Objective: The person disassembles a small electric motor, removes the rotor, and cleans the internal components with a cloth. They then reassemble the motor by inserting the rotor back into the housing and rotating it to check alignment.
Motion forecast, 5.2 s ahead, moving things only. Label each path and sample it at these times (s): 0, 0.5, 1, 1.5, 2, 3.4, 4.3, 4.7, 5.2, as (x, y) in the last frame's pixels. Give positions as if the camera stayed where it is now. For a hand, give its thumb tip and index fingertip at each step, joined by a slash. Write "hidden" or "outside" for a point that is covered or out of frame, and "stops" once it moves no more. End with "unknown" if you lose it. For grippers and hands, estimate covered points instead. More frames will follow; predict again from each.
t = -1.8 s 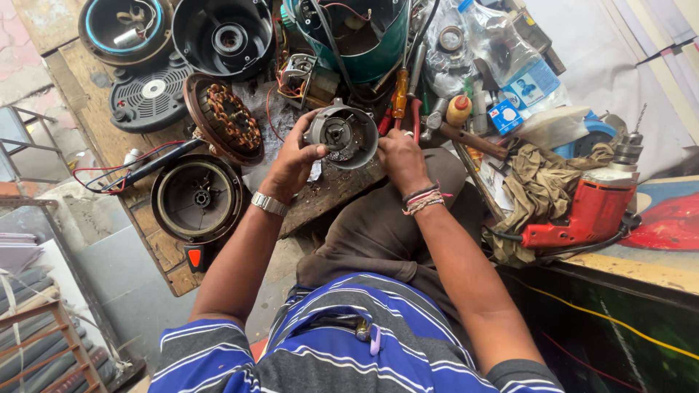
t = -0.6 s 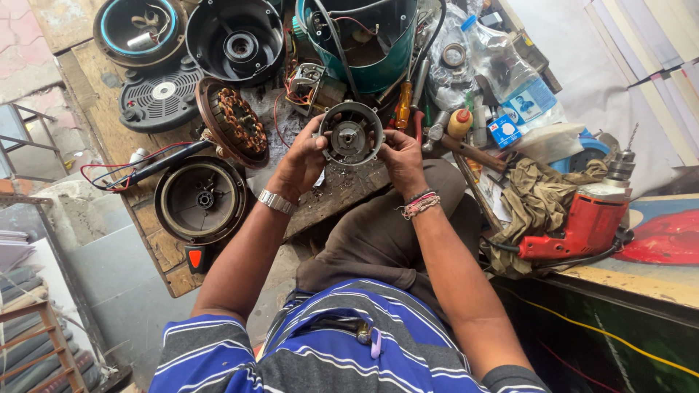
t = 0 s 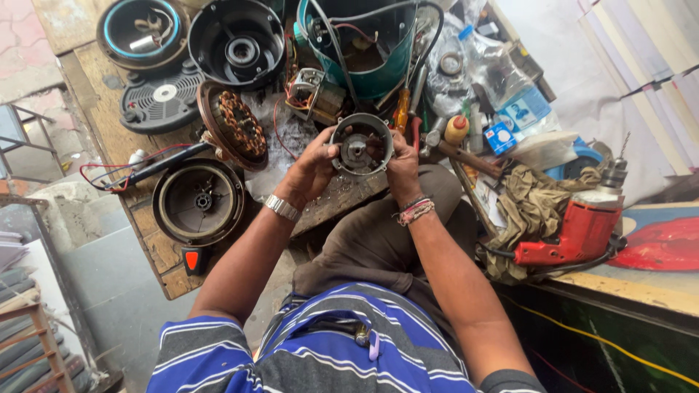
grey metal motor housing: (360, 144) (357, 146) (356, 146) (357, 145) (356, 145) (356, 144) (359, 143) (359, 143) (340, 134)
left hand: (331, 150)/(348, 129) (326, 147)/(347, 133) (325, 145)/(348, 132) (326, 142)/(346, 133) (326, 143)/(348, 129) (326, 141)/(346, 131) (328, 139)/(348, 132) (329, 140)/(348, 130) (310, 131)/(330, 123)

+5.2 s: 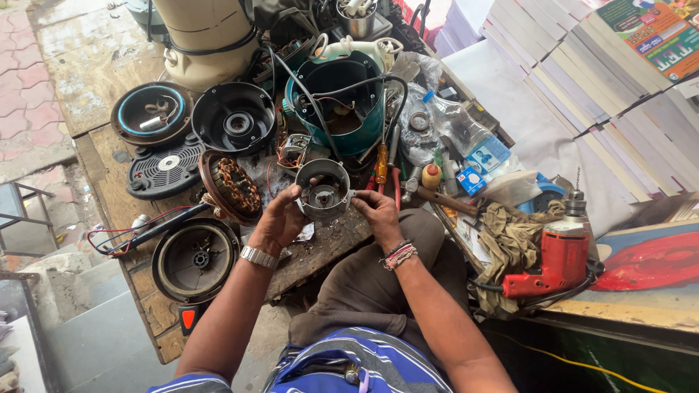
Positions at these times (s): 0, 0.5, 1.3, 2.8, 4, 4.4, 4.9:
grey metal motor housing: (323, 190) (328, 193) (337, 200) (342, 201) (332, 197) stops
left hand: (295, 189)/(314, 182) (300, 192)/(319, 184) (309, 198)/(329, 189) (313, 200)/(332, 190) (304, 196)/(323, 186) stops
right hand: (354, 202)/(352, 195) (354, 204)/(351, 197) (343, 211)/(342, 191) stops

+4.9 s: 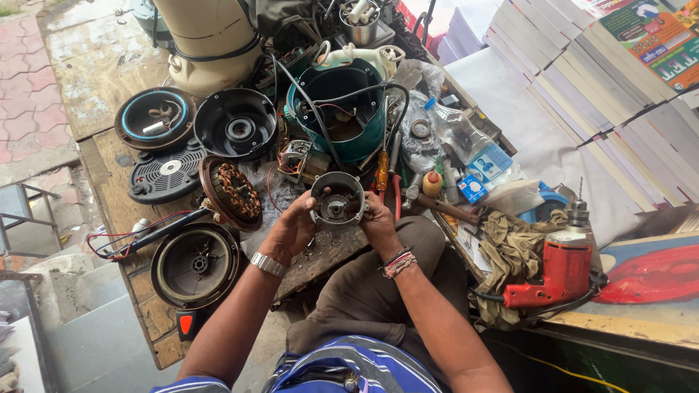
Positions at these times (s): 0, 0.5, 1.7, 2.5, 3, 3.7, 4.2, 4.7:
grey metal motor housing: (337, 201) (341, 194) (363, 191) (331, 174) (321, 175) (328, 178) (345, 197) (343, 196)
left hand: (309, 202)/(328, 188) (314, 197)/(329, 180) (355, 233)/(339, 166) (314, 193)/(306, 160) (299, 193)/(301, 167) (306, 194)/(310, 169) (325, 210)/(325, 183) (325, 211)/(324, 186)
right hand: (347, 216)/(346, 206) (356, 205)/(355, 195) (398, 206)/(369, 178) (384, 195)/(362, 186) (366, 212)/(368, 205) (363, 218)/(367, 217) (362, 209)/(363, 204) (364, 207)/(364, 198)

